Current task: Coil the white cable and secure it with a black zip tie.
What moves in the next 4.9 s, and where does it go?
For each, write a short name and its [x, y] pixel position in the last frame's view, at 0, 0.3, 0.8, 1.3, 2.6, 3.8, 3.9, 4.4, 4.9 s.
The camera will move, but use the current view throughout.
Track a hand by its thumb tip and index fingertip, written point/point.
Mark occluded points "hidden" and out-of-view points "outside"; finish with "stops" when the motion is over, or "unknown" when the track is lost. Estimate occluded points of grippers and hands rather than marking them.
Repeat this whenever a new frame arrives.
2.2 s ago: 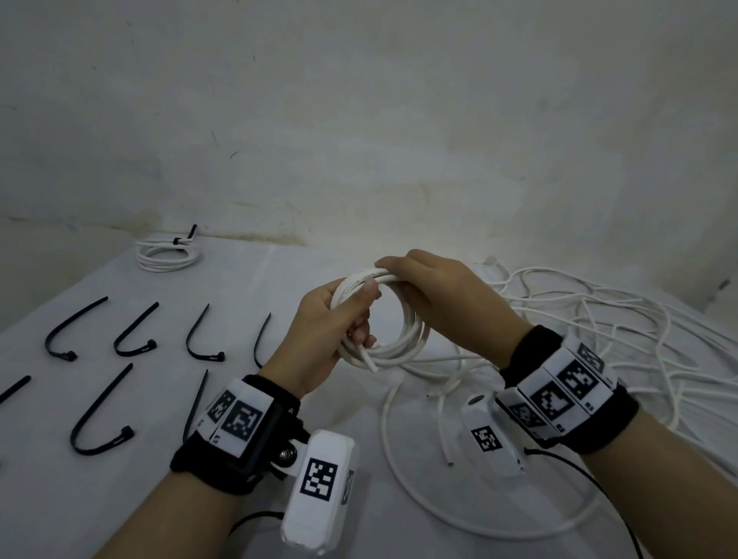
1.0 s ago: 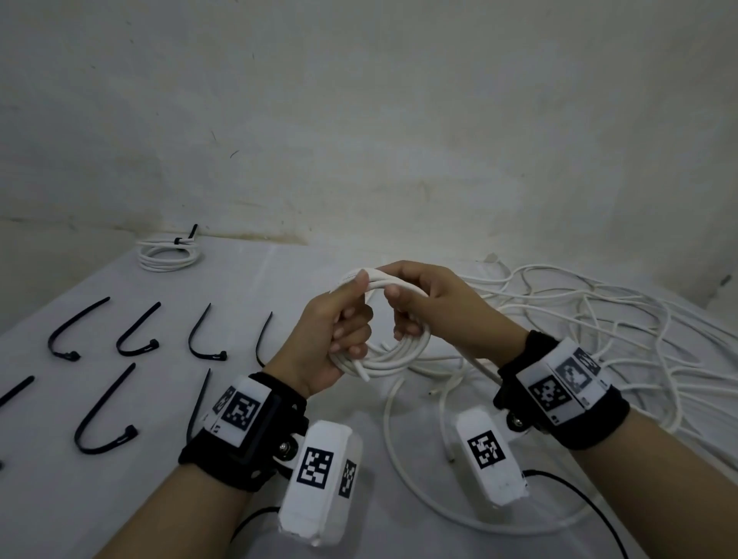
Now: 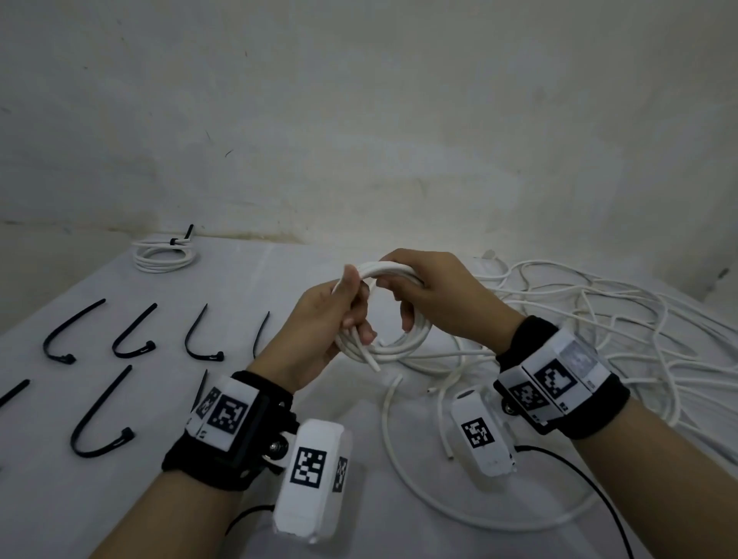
white cable (first coil): [384, 317] [373, 301] [326, 273] [354, 290] [386, 316] [363, 303] [364, 303] [376, 305] [379, 305]
left hand: [351, 264]/[370, 300] [329, 253]/[331, 288] [268, 243]/[282, 271] [308, 253]/[323, 281] [373, 283]/[363, 259] [334, 255]/[331, 286] [336, 256]/[334, 287] [348, 260]/[344, 294] [349, 261]/[348, 293]
right hand: [379, 272]/[376, 281] [403, 281]/[393, 274] [498, 312]/[489, 302] [453, 333]/[403, 354] [411, 289]/[370, 245] [416, 288]/[414, 297] [423, 289]/[425, 308] [411, 283]/[406, 268] [408, 294]/[405, 280]

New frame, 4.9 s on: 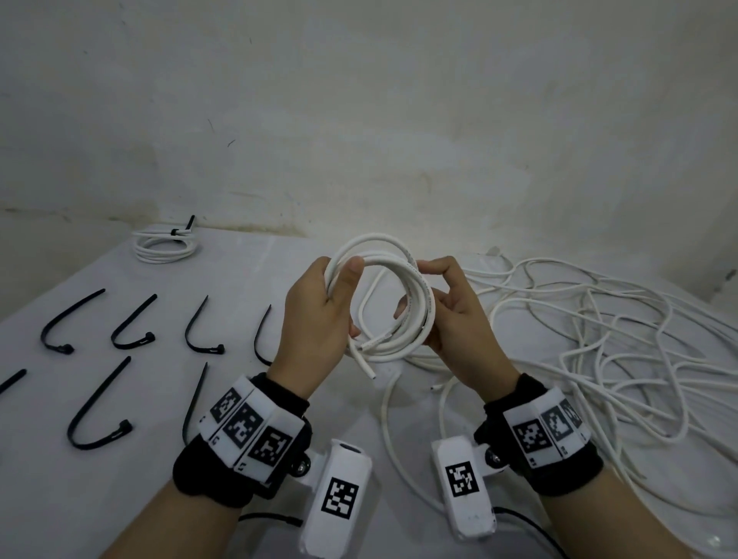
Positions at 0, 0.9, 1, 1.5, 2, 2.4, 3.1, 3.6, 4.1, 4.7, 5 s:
white cable (first coil): [383, 300] [375, 302] [374, 303] [369, 297] [356, 285] [374, 301] [381, 298] [400, 294] [393, 291] [398, 299] [383, 300]
black zip tie: [257, 337] [257, 337] [257, 337] [257, 337] [257, 337] [257, 337] [272, 340] [362, 294] [396, 270] [423, 264] [408, 221]
left hand: [354, 254]/[351, 286] [350, 265]/[365, 240] [347, 263]/[361, 245] [343, 258]/[351, 259] [327, 241]/[344, 234] [353, 259]/[366, 255] [266, 330]/[257, 329] [352, 308]/[366, 314] [383, 285]/[383, 285] [398, 294]/[405, 281] [395, 273]/[398, 261]
right hand: [413, 289]/[410, 274] [399, 283]/[381, 252] [394, 280]/[378, 254] [384, 252]/[374, 257] [408, 223]/[365, 265] [410, 245]/[394, 284] [426, 253]/[411, 288] [448, 248]/[432, 283] [428, 239]/[405, 280] [427, 242]/[412, 268] [414, 242]/[385, 256]

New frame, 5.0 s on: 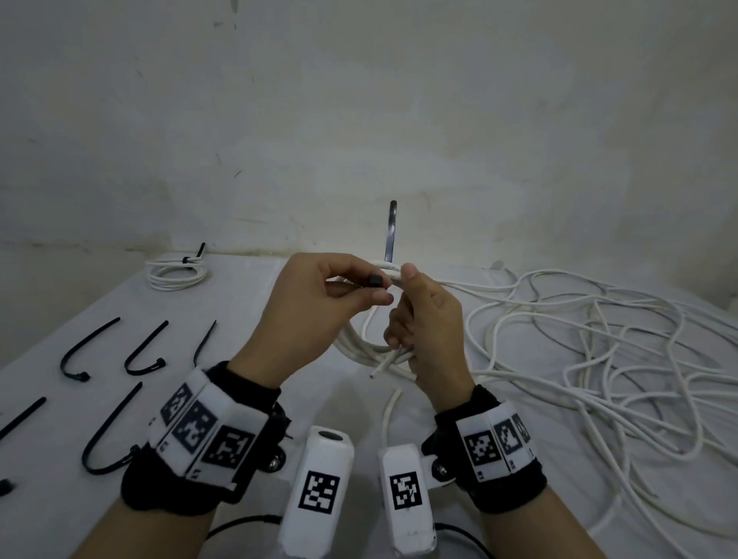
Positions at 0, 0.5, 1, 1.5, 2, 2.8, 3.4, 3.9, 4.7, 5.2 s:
white cable (first coil): [378, 320] [365, 315] [350, 355] [348, 359] [350, 371] [343, 343] [352, 356] [352, 363] [343, 372] [342, 369]
black zip tie: [390, 248] [388, 241] [378, 286] [353, 297] [353, 309] [341, 289] [348, 297] [342, 302] [337, 298] [335, 291]
left hand: [387, 295]/[389, 283] [377, 254]/[374, 240] [348, 292]/[364, 303] [352, 297]/[362, 310] [360, 310]/[366, 328] [348, 286]/[336, 288] [349, 278]/[349, 282] [341, 280]/[345, 281] [333, 274]/[335, 276] [342, 274]/[353, 273]
right hand: [405, 264]/[380, 278] [406, 264]/[375, 263] [392, 283]/[390, 271] [378, 297]/[375, 291] [380, 298]/[370, 293] [330, 318]/[340, 268] [338, 325]/[345, 278] [334, 323]/[341, 287] [337, 322]/[339, 295] [339, 321]/[343, 298]

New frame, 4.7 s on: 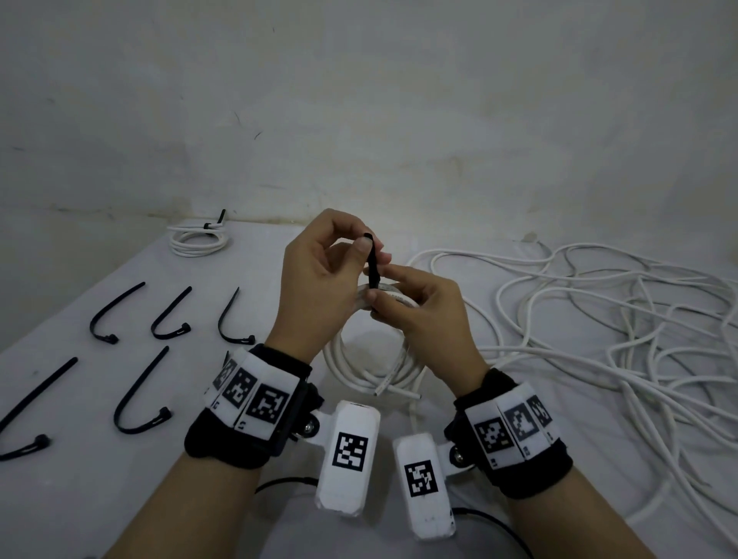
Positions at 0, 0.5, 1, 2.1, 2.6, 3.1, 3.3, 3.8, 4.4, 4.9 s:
white cable (first coil): [372, 343] [371, 341] [376, 354] [392, 263] [315, 232] [261, 232] [262, 237] stops
black zip tie: [372, 263] [371, 255] [373, 266] [424, 189] [332, 180] [272, 205] [270, 212] [274, 211] [274, 211] [280, 209]
left hand: [364, 239]/[367, 241] [374, 238]/[387, 238] [380, 248]/[394, 249] [375, 256]/[379, 250] [286, 220]/[294, 224] [256, 247]/[245, 246] [252, 231]/[243, 234] [288, 242]/[251, 225] [281, 240]/[255, 235] [336, 220]/[336, 223]
right hand: [366, 291]/[369, 262] [368, 290]/[374, 265] [367, 293]/[369, 280] [449, 209]/[423, 253] [380, 270]/[370, 271] [373, 314]/[371, 298] [373, 314]/[368, 298] [372, 314]/[367, 298] [373, 314]/[368, 300] [394, 276]/[388, 274]

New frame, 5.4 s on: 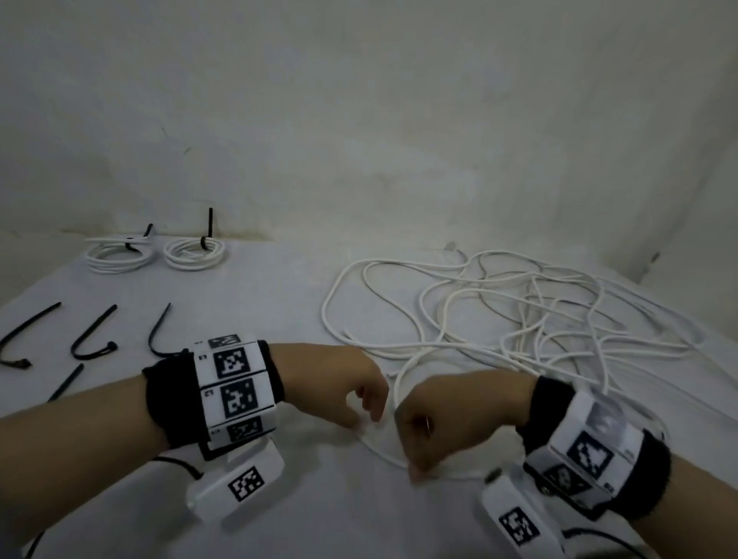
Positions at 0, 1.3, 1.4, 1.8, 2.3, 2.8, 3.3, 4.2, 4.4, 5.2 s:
white cable (second length): [390, 459] [439, 236] [456, 197] [481, 113] [424, 170] [333, 216] [380, 281] [374, 281] [376, 294] [350, 233]
left hand: [365, 422]/[383, 415] [323, 225]/[316, 263] [308, 219]/[306, 258] [281, 203]/[281, 246] [279, 194]/[280, 204] [249, 156]/[273, 167] [360, 233]/[374, 270] [360, 266]/[376, 293] [340, 257]/[343, 283] [281, 249]/[287, 272]
right hand: [404, 475]/[414, 455] [549, 284]/[549, 288] [565, 239]/[563, 242] [592, 153]/[575, 158] [525, 273]/[507, 235] [437, 328]/[370, 301] [401, 277]/[381, 257] [376, 252]/[402, 285] [387, 263]/[387, 292] [539, 209]/[531, 212]

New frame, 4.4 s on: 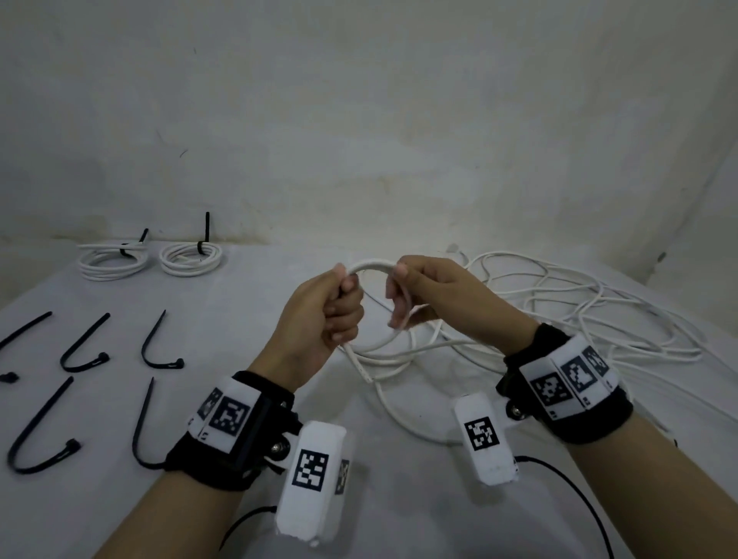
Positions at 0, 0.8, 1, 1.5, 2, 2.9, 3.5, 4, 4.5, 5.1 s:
white cable (second length): [378, 302] [348, 237] [332, 236] [287, 254] [344, 295] [376, 316] [381, 317] [379, 313] [373, 309] [304, 269]
left hand: [340, 263]/[344, 290] [279, 255]/[285, 279] [265, 253]/[273, 278] [229, 248]/[243, 265] [311, 263]/[316, 286] [332, 259]/[342, 298] [349, 269]/[351, 304] [333, 269]/[338, 304] [316, 254]/[324, 296] [250, 246]/[254, 279]
right hand: [389, 269]/[390, 299] [547, 210]/[539, 214] [552, 170]/[536, 169] [470, 338]/[447, 339] [376, 366]/[360, 369] [370, 288]/[362, 261] [373, 272]/[373, 271] [381, 250]/[375, 262] [387, 247]/[381, 258] [510, 270]/[509, 265]

